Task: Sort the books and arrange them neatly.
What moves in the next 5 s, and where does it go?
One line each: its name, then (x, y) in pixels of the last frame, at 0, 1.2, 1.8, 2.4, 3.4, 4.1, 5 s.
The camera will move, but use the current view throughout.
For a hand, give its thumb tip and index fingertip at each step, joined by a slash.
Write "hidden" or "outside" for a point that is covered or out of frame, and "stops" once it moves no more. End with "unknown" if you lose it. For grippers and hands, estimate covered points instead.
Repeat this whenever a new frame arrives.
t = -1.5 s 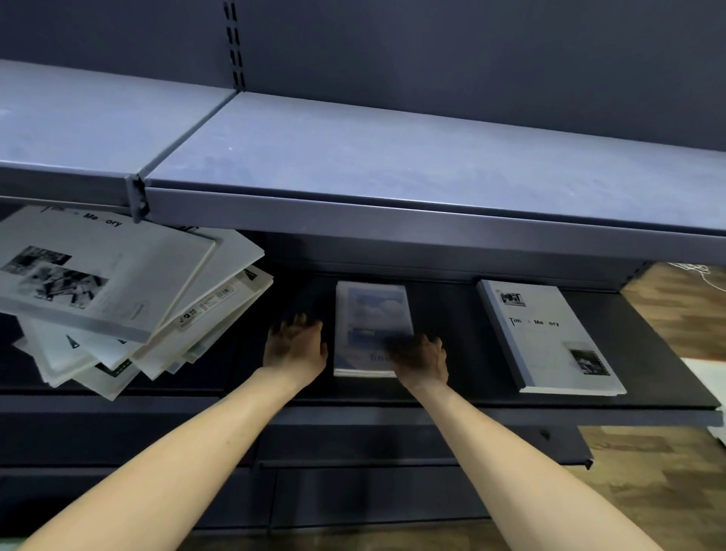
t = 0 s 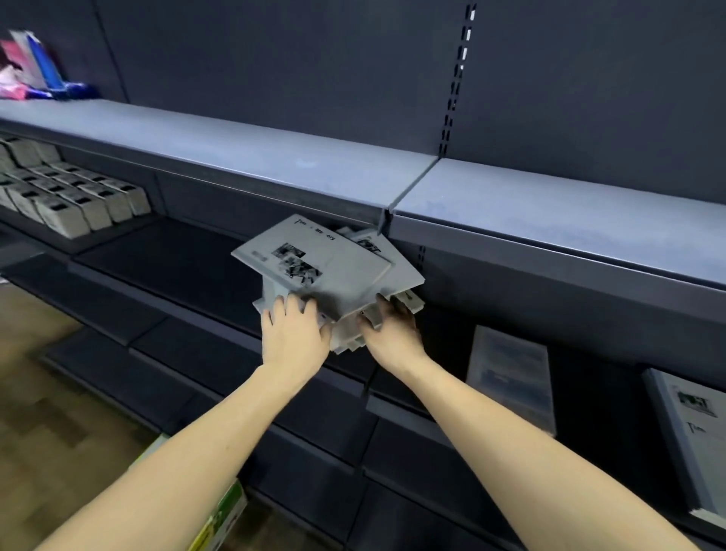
white Time & Memory notebooks with grey spine: (314, 265) (313, 269) (322, 279) (357, 285) (345, 273) (328, 291) (336, 306)
left hand: (325, 327)/(307, 316) (283, 274)/(254, 245) (286, 297)/(282, 263) (283, 281)/(288, 262) (260, 286)/(257, 279) (268, 295)/(282, 278) (277, 293)/(290, 282)
right hand: (361, 313)/(380, 291) (342, 265)/(384, 260) (346, 281)/(359, 291) (379, 306)/(383, 310) (370, 300)/(375, 302) (355, 303)/(359, 314) (359, 317)/(375, 323)

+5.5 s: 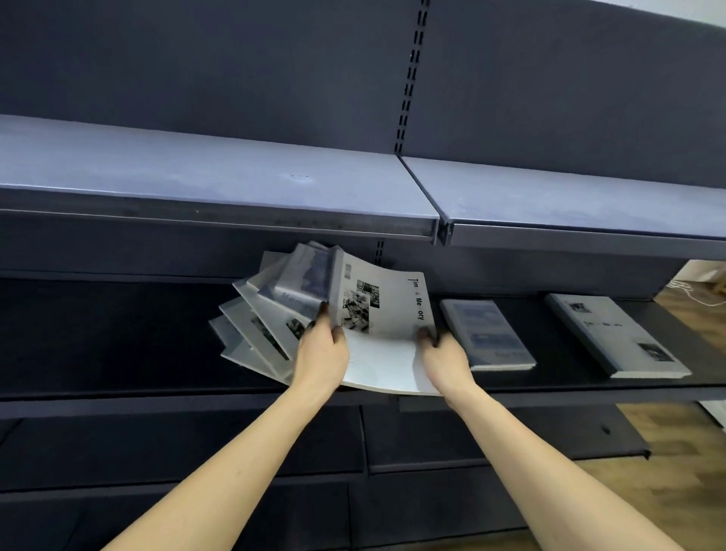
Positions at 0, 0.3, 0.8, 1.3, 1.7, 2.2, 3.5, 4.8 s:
white Time & Memory notebooks with grey spine: (383, 324) (426, 334) (490, 368) (565, 398) (615, 415) (625, 393) (612, 338) (598, 332)
left hand: (337, 325)/(337, 308) (384, 330)/(384, 317) (449, 352)/(450, 331) (548, 389)/(561, 369) (613, 415)/(629, 399) (617, 382)/(633, 369) (666, 377)/(632, 348) (643, 368)/(608, 333)
right hand: (423, 328)/(424, 333) (461, 340)/(462, 344) (542, 380)/(537, 379) (644, 437)/(630, 423) (725, 474)/(710, 447) (716, 432)/(704, 410) (684, 361)/(676, 356) (664, 358)/(668, 340)

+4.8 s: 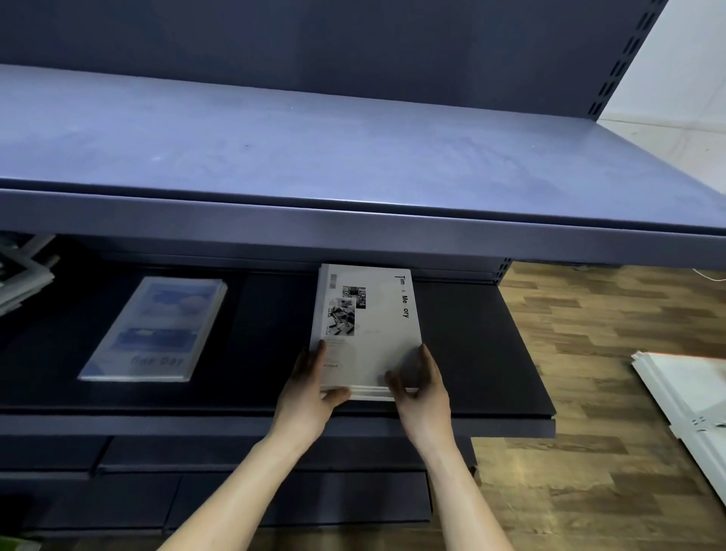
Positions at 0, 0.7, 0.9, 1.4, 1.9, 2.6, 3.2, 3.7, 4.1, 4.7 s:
left hand: (349, 385)/(321, 332) (267, 431)/(253, 387) (221, 450)/(207, 407) outside outside outside outside outside outside outside
right hand: (386, 373)/(422, 345) (319, 423)/(331, 383) (270, 450)/(287, 396) (54, 515)/(93, 450) outside outside outside outside outside outside

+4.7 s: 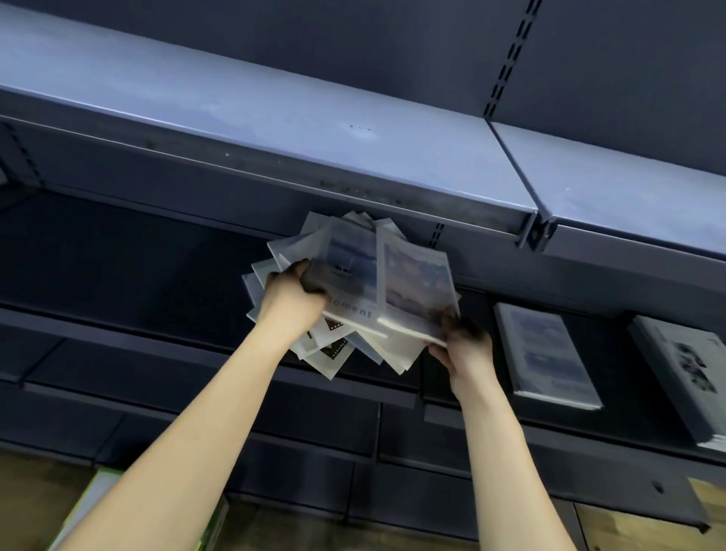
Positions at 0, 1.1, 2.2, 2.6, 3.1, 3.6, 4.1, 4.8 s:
small notebooks with purple sky cover: (416, 286) (370, 305) (426, 324) (477, 353) (523, 399) (548, 397) (572, 387) (544, 351)
left hand: (319, 292)/(318, 263) (343, 307)/(347, 290) (401, 325)/(407, 302) (458, 347)/(442, 321) (490, 394)/(483, 357) (533, 395)/(496, 364) (573, 388)/(556, 376) (540, 364)/(524, 347)
right hand: (448, 312)/(443, 311) (413, 319)/(401, 324) (479, 338)/(466, 330) (538, 373)/(522, 369) (585, 437)/(564, 431) (622, 435)/(603, 428) (639, 420)/(625, 412) (606, 376)/(589, 367)

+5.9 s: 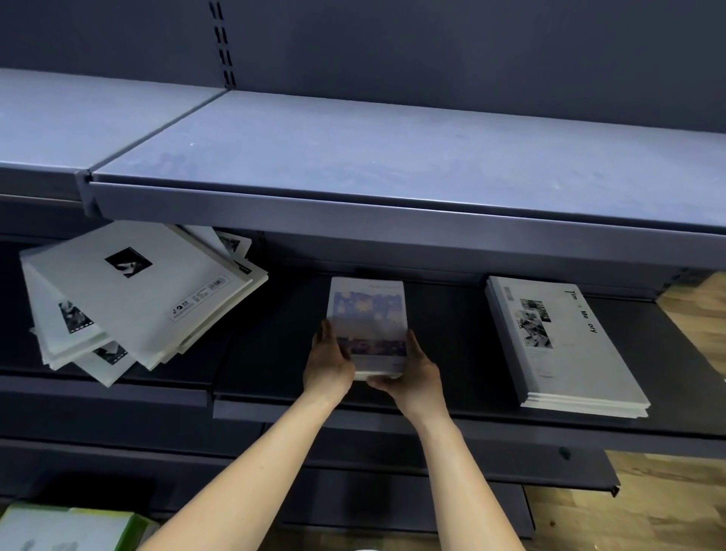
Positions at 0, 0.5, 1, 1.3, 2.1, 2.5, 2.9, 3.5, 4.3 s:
white Time & Memory notebooks with tan spine: (138, 282) (138, 282) (138, 282) (138, 282) (138, 282) (138, 276) (108, 280) (18, 289) (69, 270)
left hand: (343, 343)/(324, 311) (320, 352)/(313, 319) (206, 349)/(193, 306) (140, 355)/(133, 315) (85, 362)/(95, 326) (88, 368)/(83, 324) (78, 383)/(53, 335) (43, 375)/outside outside
right hand: (364, 383)/(402, 330) (355, 356)/(378, 321) (238, 345)/(266, 308) (160, 370)/(172, 316) (140, 355)/(138, 297) (128, 347)/(117, 321) (92, 338)/(89, 317) outside outside/(32, 264)

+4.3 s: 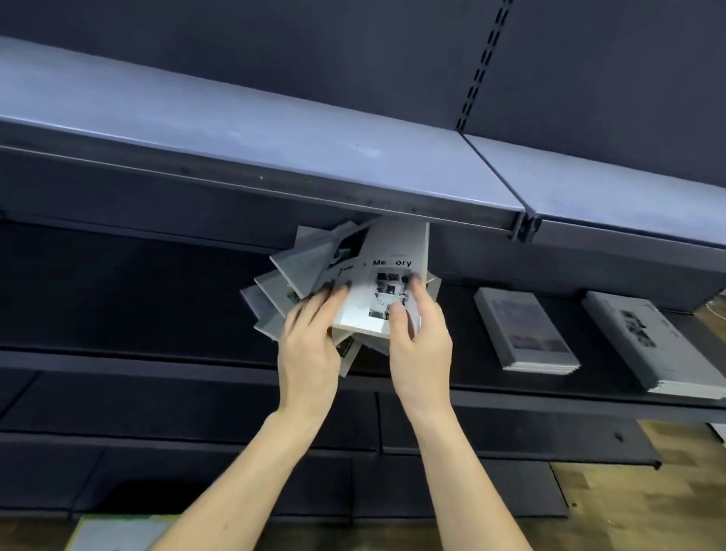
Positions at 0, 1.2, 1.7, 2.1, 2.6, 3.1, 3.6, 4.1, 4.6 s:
white Time & Memory notebooks with tan spine: (377, 276) (403, 300) (392, 296) (377, 301) (364, 325) (375, 341) (387, 358) (474, 390) (635, 462)
left hand: (317, 329)/(341, 283) (338, 274)/(317, 244) (340, 289)/(300, 256) (336, 299)/(317, 288) (323, 345)/(312, 313) (342, 354)/(316, 328) (344, 369)/(324, 330) (431, 389)/(416, 344) (605, 461)/(582, 408)
right hand: (397, 303)/(410, 273) (445, 338)/(449, 318) (431, 330)/(437, 315) (413, 332)/(420, 318) (414, 349)/(411, 344) (427, 372)/(423, 355) (432, 398)/(434, 376) (525, 446)/(524, 421) (717, 535)/(708, 508)

